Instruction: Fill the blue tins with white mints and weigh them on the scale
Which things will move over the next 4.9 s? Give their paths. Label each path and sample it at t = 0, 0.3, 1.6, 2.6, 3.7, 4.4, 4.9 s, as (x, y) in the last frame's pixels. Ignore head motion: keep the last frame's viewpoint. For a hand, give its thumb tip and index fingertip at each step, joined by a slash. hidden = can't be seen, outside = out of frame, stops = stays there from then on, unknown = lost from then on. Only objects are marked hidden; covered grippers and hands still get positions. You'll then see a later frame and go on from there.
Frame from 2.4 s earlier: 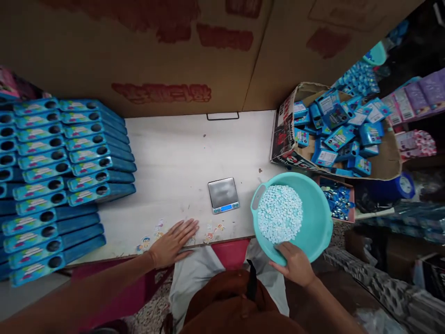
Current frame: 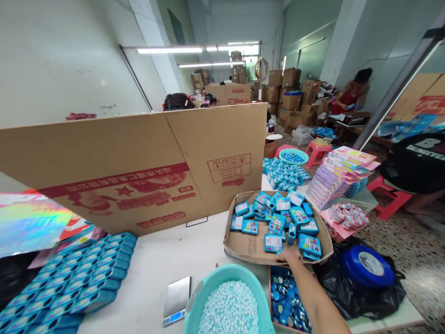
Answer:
teal plastic basin of mints: hidden (232, 331) (232, 318) stops
blue mint tin: (273, 243) (275, 243) outside outside outside outside (230, 331)
handful of white mints: hidden hidden hidden (231, 332) hidden (232, 320) hidden
right hand: (274, 249)/(281, 253) (273, 247)/(277, 242) (212, 328)/(213, 307) (227, 306)/(228, 320) unknown

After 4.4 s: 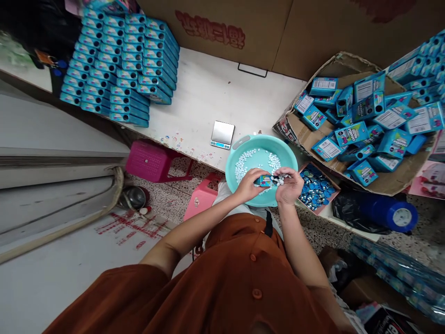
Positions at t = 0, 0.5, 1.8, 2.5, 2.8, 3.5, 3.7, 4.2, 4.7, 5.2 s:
blue mint tin: (265, 181) (266, 179) (254, 186) (237, 168) (240, 175) (258, 184) (260, 188) (260, 185) (261, 183) (214, 133)
handful of white mints: (280, 179) hidden hidden hidden (260, 177) (277, 181) (279, 184) (283, 181) (278, 175) (273, 170)
left hand: (270, 187)/(270, 175) (272, 185)/(271, 173) (253, 188)/(255, 180) (242, 176)/(237, 167) (245, 181)/(241, 171) (264, 189)/(263, 179) (265, 192)/(267, 181) (266, 192)/(263, 180) (268, 191)/(266, 180) (219, 137)/(213, 129)
right hand: (294, 174)/(284, 174) (303, 170)/(280, 178) (272, 170)/(267, 171) (237, 175)/(238, 176) (260, 163)/(257, 172) (296, 165)/(281, 180) (299, 169)/(284, 184) (304, 162)/(291, 181) (304, 162)/(297, 180) (278, 161)/(274, 168)

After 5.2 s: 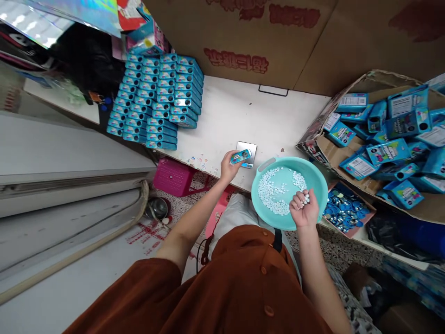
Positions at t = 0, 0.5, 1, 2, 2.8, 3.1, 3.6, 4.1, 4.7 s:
handful of white mints: (305, 197) (290, 184) (284, 172) (251, 140) (245, 141) hidden hidden hidden hidden
left hand: (245, 160)/(239, 153) (238, 159)/(225, 142) (227, 184)/(218, 175) (214, 178)/(210, 174) (210, 178)/(207, 176) (210, 177)/(207, 175) (209, 176)/(207, 174) (213, 172)/(211, 170) (226, 168)/(225, 164)
right hand: (310, 188)/(307, 194) (294, 178)/(293, 181) (291, 160)/(285, 166) (258, 127)/(251, 137) (253, 129)/(244, 137) (253, 131)/(242, 136) (266, 134)/(254, 140) (275, 182)/(274, 195) (273, 189)/(274, 191)

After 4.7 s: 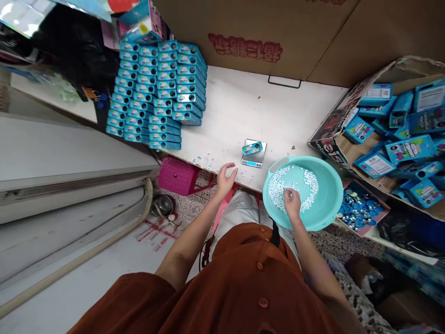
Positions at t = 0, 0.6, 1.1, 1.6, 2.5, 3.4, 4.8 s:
blue mint tin: (252, 148) (252, 148) (252, 148) (252, 148) (252, 148) (254, 148) (184, 126)
handful of white mints: hidden hidden (285, 155) (267, 138) (274, 138) hidden hidden
left hand: (236, 169)/(234, 164) (235, 177)/(233, 173) (231, 177)/(230, 174) (218, 176)/(218, 174) (219, 175)/(219, 173) (261, 162)/(258, 146) (291, 158)/(297, 146)
right hand: (285, 190)/(285, 191) (276, 188)/(276, 195) (291, 141)/(286, 152) (281, 121)/(271, 134) (284, 126)/(278, 137) (316, 164)/(306, 176) (312, 196)/(304, 205)

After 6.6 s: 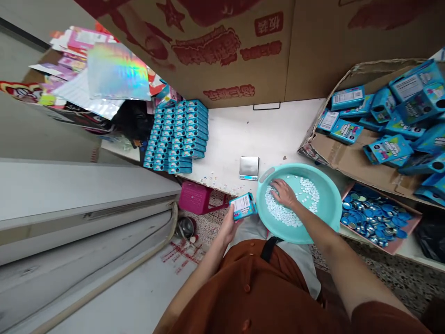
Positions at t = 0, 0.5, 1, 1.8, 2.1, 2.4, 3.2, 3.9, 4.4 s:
blue mint tin: (243, 206) (263, 204) (274, 206) (294, 210) (309, 218) stops
handful of white mints: hidden hidden (285, 217) (343, 219) (342, 221) (339, 224) (329, 226) (324, 232) (323, 238)
left hand: (234, 203)/(242, 203) (253, 200)/(264, 201) unknown
right hand: (272, 191)/(269, 185) (274, 210)/(271, 214) (283, 202)/(282, 209) (347, 202)/(347, 207) (350, 203)/(349, 211) (352, 206)/(344, 217) (346, 210)/(332, 218) (337, 218)/(324, 223) (345, 222)/(324, 232)

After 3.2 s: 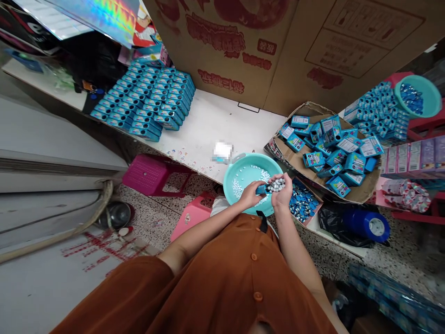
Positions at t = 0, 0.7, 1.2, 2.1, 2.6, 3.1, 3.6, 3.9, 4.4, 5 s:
blue mint tin: (263, 189) (262, 190) (263, 190) (246, 186) (230, 189) (231, 189) (236, 184) (247, 190) (251, 193) (253, 191)
handful of white mints: (276, 185) (273, 185) (272, 188) hidden hidden hidden (262, 181) (266, 182) (261, 189) (260, 189)
left hand: (264, 195)/(267, 184) (265, 195)/(266, 183) (265, 195)/(267, 183) (247, 193)/(245, 183) (235, 193)/(231, 184) (236, 193)/(229, 182) (238, 190)/(235, 180) (250, 196)/(251, 186) (254, 198)/(256, 187) (259, 196)/(258, 185)
right hand: (287, 173)/(279, 179) (282, 174)/(274, 179) (286, 176)/(272, 184) (276, 178)/(269, 183) (244, 192)/(247, 190) (231, 184)/(230, 184) (264, 173)/(263, 179) (271, 172)/(268, 178) (269, 176)/(263, 183) (269, 177)/(261, 184)

